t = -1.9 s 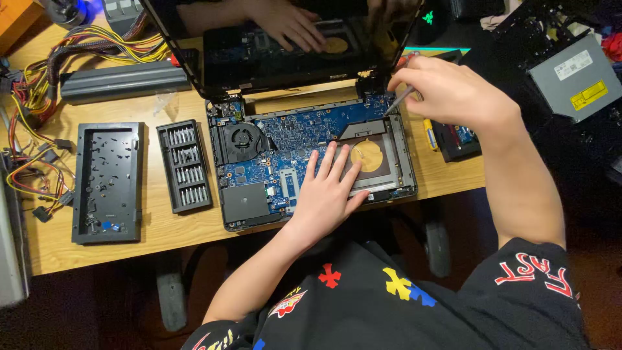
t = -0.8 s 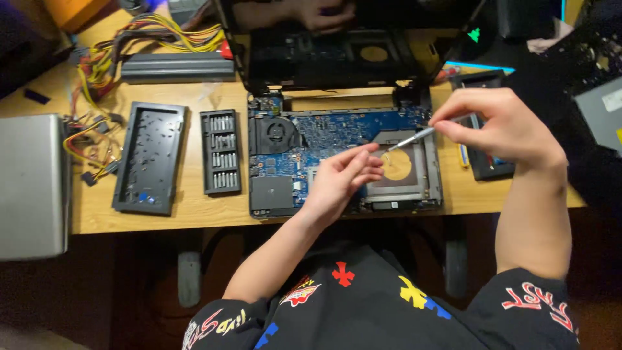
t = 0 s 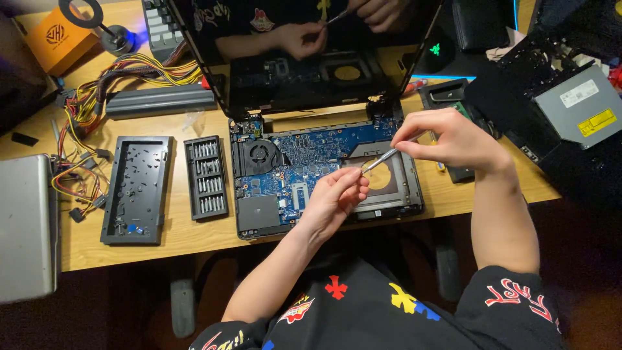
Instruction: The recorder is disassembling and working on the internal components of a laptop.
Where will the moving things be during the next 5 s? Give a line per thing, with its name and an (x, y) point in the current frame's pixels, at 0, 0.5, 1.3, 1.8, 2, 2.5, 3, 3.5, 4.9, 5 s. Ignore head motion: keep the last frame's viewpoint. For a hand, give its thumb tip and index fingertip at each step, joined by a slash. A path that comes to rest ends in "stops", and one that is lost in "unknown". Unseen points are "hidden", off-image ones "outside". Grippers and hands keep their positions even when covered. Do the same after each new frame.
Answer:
silver precision screwdriver: (385, 157) (404, 178) (397, 167) (390, 172) (393, 169) (407, 162) (418, 147) (411, 147) (360, 211) (350, 219)
left hand: (354, 172)/(363, 172) (341, 175)/(346, 174) (144, 192)/(138, 189) (150, 193)/(143, 191) (146, 193)/(137, 192) (257, 185)/(250, 171) (289, 173)/(280, 154) (283, 160)/(276, 158) (315, 238)/(311, 220) (319, 242)/(317, 223)
right hand: (401, 150)/(397, 143) (421, 166)/(418, 165) (411, 162)/(411, 163) (400, 167)/(401, 166) (403, 163)/(404, 162) (416, 155)/(414, 148) (422, 143)/(423, 144) (413, 140)/(415, 143) (369, 214)/(363, 210) (361, 223)/(353, 214)

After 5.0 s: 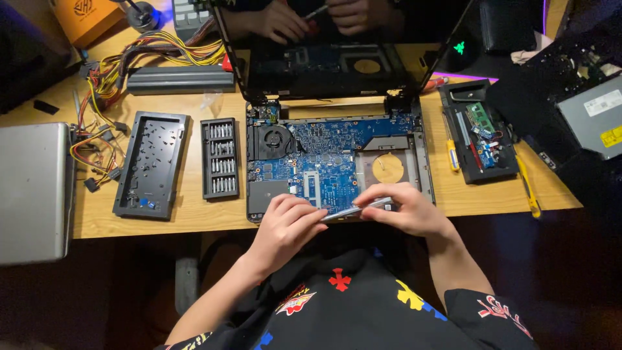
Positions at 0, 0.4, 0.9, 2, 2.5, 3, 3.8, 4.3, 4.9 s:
silver precision screwdriver: (356, 209) (344, 215) (341, 210) (235, 156) (161, 169) (181, 149) hidden hidden hidden
left hand: (323, 229)/(323, 211) (320, 223)/(322, 211) (321, 223)/(321, 213) (225, 187)/(221, 180) (132, 158)/(141, 150) (195, 149)/(182, 143) (196, 142)/(193, 141) (200, 138)/(191, 138) (222, 163)/(210, 148)
right hand: (366, 215)/(358, 205) (363, 212)/(354, 198) (360, 195)/(354, 200) (374, 193)/(368, 172) (373, 182)/(368, 171) (372, 183)/(366, 171) (370, 189)/(360, 187) (370, 190)/(360, 188) (369, 195)/(361, 193)

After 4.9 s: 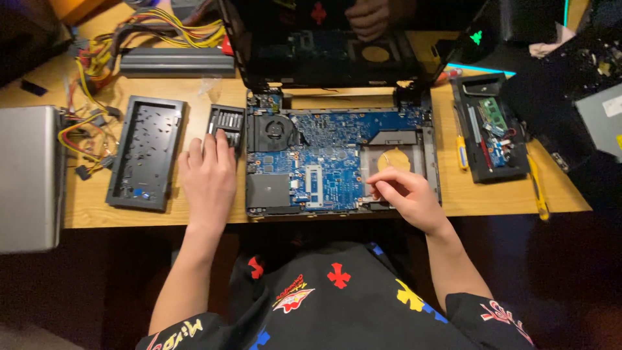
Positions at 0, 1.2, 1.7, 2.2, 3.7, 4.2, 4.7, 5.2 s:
yellow-handled screwdriver: (462, 152) (462, 152) (462, 152) (462, 152) hidden hidden (425, 204) (388, 188)
thin red tweezers: (484, 151) (484, 151) (484, 151) (484, 151) (484, 151) (478, 149) (384, 188) (366, 201)
black screwdriver bit holder: (224, 136) (214, 156) stops
left hand: (230, 148)/(218, 131) (342, 210)/(344, 178) (342, 209)/(344, 178) (342, 207)/(345, 178) (339, 206)/(342, 180) (334, 207)/(336, 181) (357, 205)/(366, 176) (347, 198)/(361, 181)
right hand: (381, 185)/(372, 184) (442, 51)/(458, 31) (448, 48)/(463, 29) (487, 34)/(492, 33) (481, 164)/(489, 163) (479, 158)/(488, 162) (398, 198)/(396, 188) (376, 189)/(375, 178)

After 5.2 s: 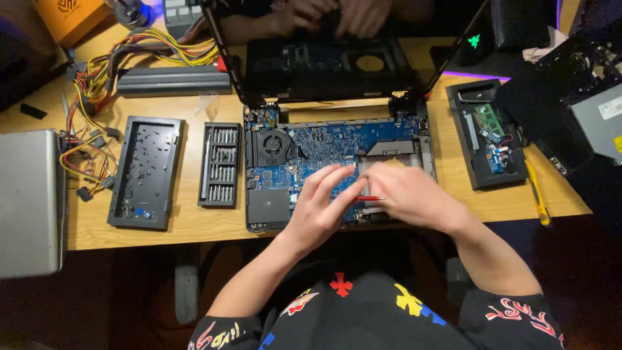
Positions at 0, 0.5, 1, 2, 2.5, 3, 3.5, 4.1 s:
yellow-handled screwdriver: (388, 183) (348, 170) (354, 165) (351, 162) (369, 176) (417, 189) (377, 156) (373, 167)
thin red tweezers: (367, 198) (331, 180) (321, 176) (317, 176) (327, 183) (329, 189) (288, 173) (307, 167)
left hand: (349, 197)/(361, 179) (329, 181)/(329, 176) (333, 182)/(329, 175) (330, 183)/(328, 175) (336, 189)/(333, 181) (336, 198)/(344, 185) (299, 190)/(303, 147) (301, 191)/(311, 171)
right hand: (377, 185)/(375, 175) (463, 33)/(467, 20) (423, 24)/outside (415, 28)/(444, 1) (500, 18)/outside (386, 205)/(379, 197) (362, 158)/(358, 155) (359, 172)/(357, 171)

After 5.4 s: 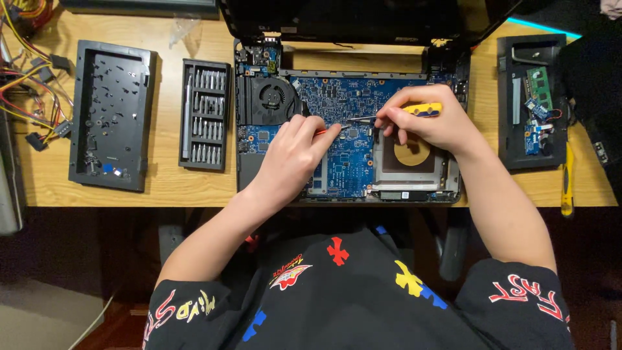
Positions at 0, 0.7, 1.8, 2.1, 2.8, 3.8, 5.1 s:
yellow-handled screwdriver: (416, 111) (415, 116) (420, 112) (416, 115) (417, 116) (414, 120) (402, 161)
left hand: (321, 146)/(336, 123) (319, 151)/(336, 127) (322, 152)/(333, 131) (324, 151)/(332, 132) (323, 157)/(333, 132) (323, 160)/(332, 135) (317, 160)/(326, 131)
right hand: (392, 111)/(385, 116) (389, 118)/(382, 123) (393, 113)/(386, 122) (390, 115)/(383, 122) (388, 117)/(382, 124) (388, 120)/(381, 127) (377, 159)/(370, 148)

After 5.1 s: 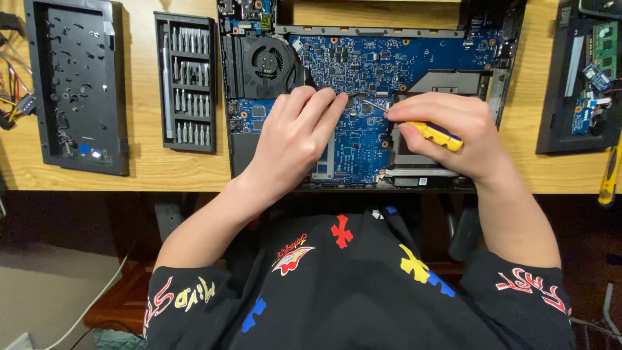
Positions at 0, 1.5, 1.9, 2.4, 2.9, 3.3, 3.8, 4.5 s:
right hand: (401, 127)/(395, 115) (397, 135)/(392, 122) (399, 131)/(395, 120) (400, 131)/(397, 120) (400, 134)/(397, 121) (401, 132)/(397, 121) (401, 130)/(398, 120) (411, 125)/(415, 115)

